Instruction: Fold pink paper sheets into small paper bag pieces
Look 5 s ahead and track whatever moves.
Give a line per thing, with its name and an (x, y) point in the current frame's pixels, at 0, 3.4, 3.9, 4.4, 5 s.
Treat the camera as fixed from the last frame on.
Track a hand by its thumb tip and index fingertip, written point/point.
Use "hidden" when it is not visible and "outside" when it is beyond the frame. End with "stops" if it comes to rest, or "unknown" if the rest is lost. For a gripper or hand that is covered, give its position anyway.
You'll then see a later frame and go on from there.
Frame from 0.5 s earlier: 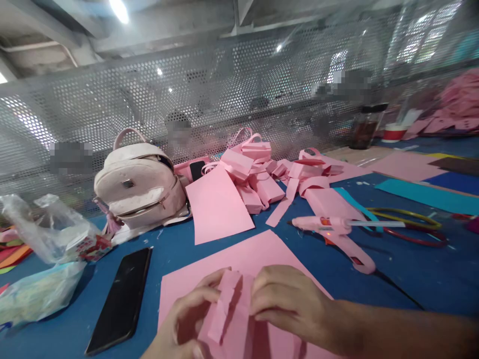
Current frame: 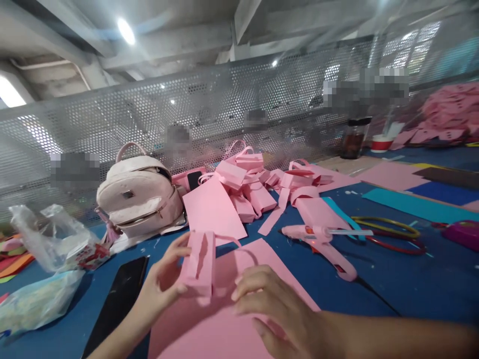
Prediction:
small pink paper bag: (199, 264) (223, 158) stops
pink paper sheet: (221, 319) (221, 319) (235, 355) outside (242, 343)
left hand: (187, 284)/(196, 254) (188, 324)/(181, 292) (189, 323)/(184, 290) (168, 274)/(172, 281) outside/(191, 292)
right hand: (261, 316)/(236, 315) (308, 343)/(298, 356) unknown

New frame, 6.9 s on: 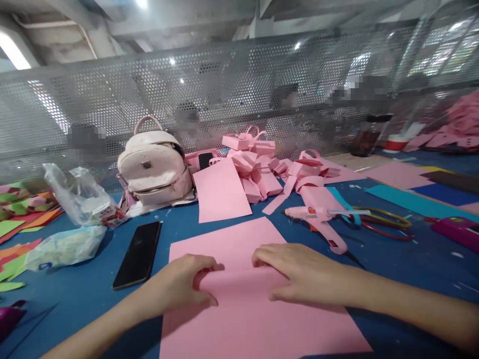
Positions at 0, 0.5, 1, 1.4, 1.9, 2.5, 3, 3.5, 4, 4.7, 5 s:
pink paper sheet: (247, 309) (246, 291) (237, 277) (233, 272) (231, 275) (233, 281) (231, 275) (230, 275) (232, 276) (243, 273) (244, 274)
left hand: (215, 303)/(222, 268) (217, 270)/(228, 241) (213, 273)/(228, 251) (212, 272)/(226, 249) (203, 265)/(224, 250) unknown
right hand: (273, 294)/(259, 271) (249, 259)/(239, 239) (251, 260)/(238, 236) (250, 259)/(238, 235) (251, 260)/(238, 236) (252, 261)/(237, 236) (251, 263)/(238, 237) (252, 261)/(237, 236) (250, 261)/(238, 237) (256, 252)/(238, 238) (257, 253)/(239, 238)

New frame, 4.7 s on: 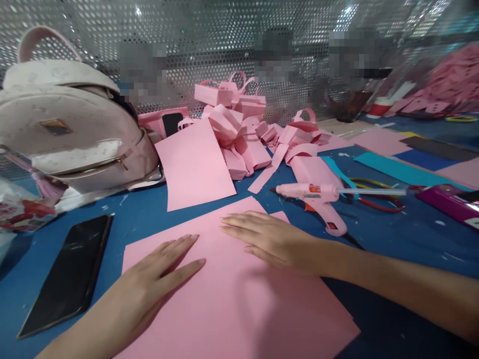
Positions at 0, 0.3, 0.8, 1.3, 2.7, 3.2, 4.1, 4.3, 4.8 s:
pink paper sheet: (228, 297) (229, 298) (229, 300) (224, 298) (217, 300) (224, 289) (219, 280) (220, 282) (222, 288)
left hand: (161, 275)/(202, 263) (164, 272)/(203, 260) (163, 273)/(203, 261) (165, 275)/(203, 262) (172, 280)/(199, 266) (186, 317)/(214, 287) outside/(216, 297) outside/(216, 298) outside/(218, 301)
right hand: (244, 247)/(220, 229) (244, 247)/(221, 229) (243, 249)/(221, 229) (242, 248)/(219, 230) (242, 248)/(218, 228) (246, 253)/(211, 258) (159, 277)/(148, 253) (143, 280)/(133, 258) (167, 270)/(153, 246)

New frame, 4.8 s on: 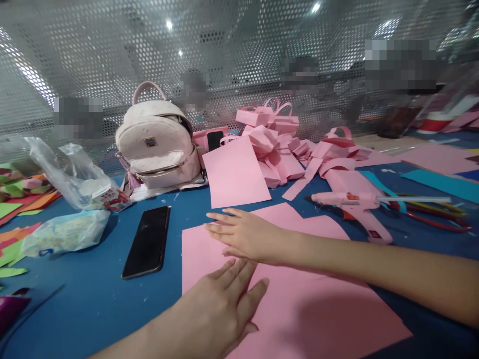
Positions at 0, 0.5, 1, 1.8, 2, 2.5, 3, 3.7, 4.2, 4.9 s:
pink paper sheet: (269, 271) (267, 260) (272, 256) (270, 256) (271, 259) (273, 261) (276, 253) (287, 277) (302, 303) (257, 277)
right hand: (219, 252)/(207, 233) (278, 240)/(262, 223) (307, 237)/(292, 210) (307, 239)/(292, 210) (315, 248)/(304, 218) (309, 266)/(284, 258) (303, 263)/(300, 272) (325, 244)/(313, 241) (330, 249)/(328, 251) (274, 277)/(250, 244)

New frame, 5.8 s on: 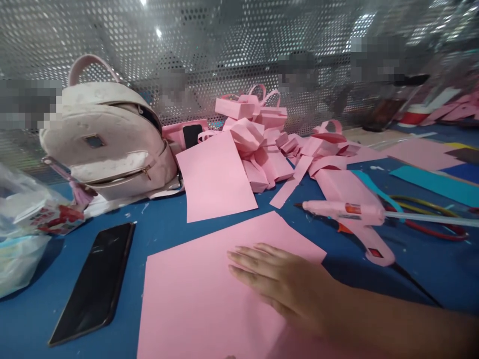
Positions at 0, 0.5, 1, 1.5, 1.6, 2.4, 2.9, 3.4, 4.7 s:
pink paper sheet: (228, 304) (232, 315) (244, 320) (247, 308) (241, 309) (248, 309) (236, 326) (219, 337) (233, 322)
right hand: (260, 301)/(226, 273) (259, 301)/(227, 274) (257, 303)/(227, 274) (270, 353)/(232, 283) outside/(242, 303) (349, 346)/(318, 271) outside/(262, 306) outside/(219, 269) (251, 331)/(222, 273)

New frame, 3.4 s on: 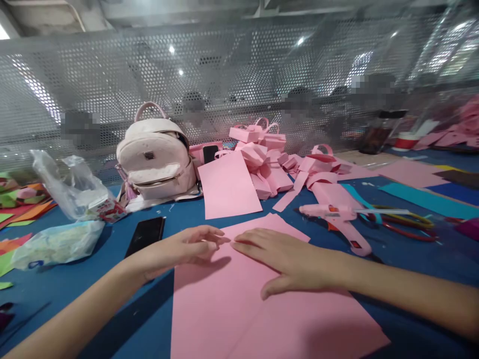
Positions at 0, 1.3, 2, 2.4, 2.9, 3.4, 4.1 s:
pink paper sheet: (236, 279) (244, 272) (248, 281) (241, 231) (246, 268) (240, 269) (240, 275)
left hand: (220, 244)/(229, 238) (223, 239)/(235, 242) (226, 290)/(235, 248) (205, 237)/(219, 239) (234, 289)/(236, 293) (252, 320)/(251, 315) (209, 265)/(210, 222)
right hand: (259, 298)/(234, 246) (257, 286)/(236, 250) (254, 265)/(240, 245) (281, 243)/(268, 243) (274, 262)/(270, 271) (259, 269)/(248, 254) (256, 275)/(241, 238)

